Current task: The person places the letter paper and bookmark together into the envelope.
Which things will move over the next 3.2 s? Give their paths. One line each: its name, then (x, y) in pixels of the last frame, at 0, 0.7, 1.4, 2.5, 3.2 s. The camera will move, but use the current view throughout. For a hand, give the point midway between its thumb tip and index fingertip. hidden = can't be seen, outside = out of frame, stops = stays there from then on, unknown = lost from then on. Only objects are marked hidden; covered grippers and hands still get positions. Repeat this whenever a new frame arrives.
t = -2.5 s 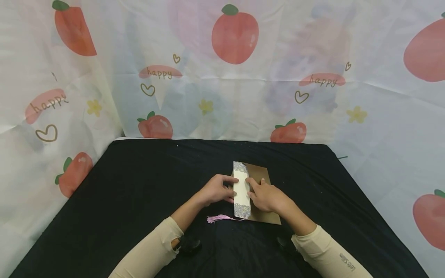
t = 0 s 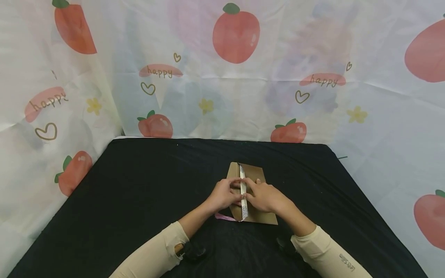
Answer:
left hand: (252, 187) (252, 188) (252, 188) (251, 198) (240, 181)

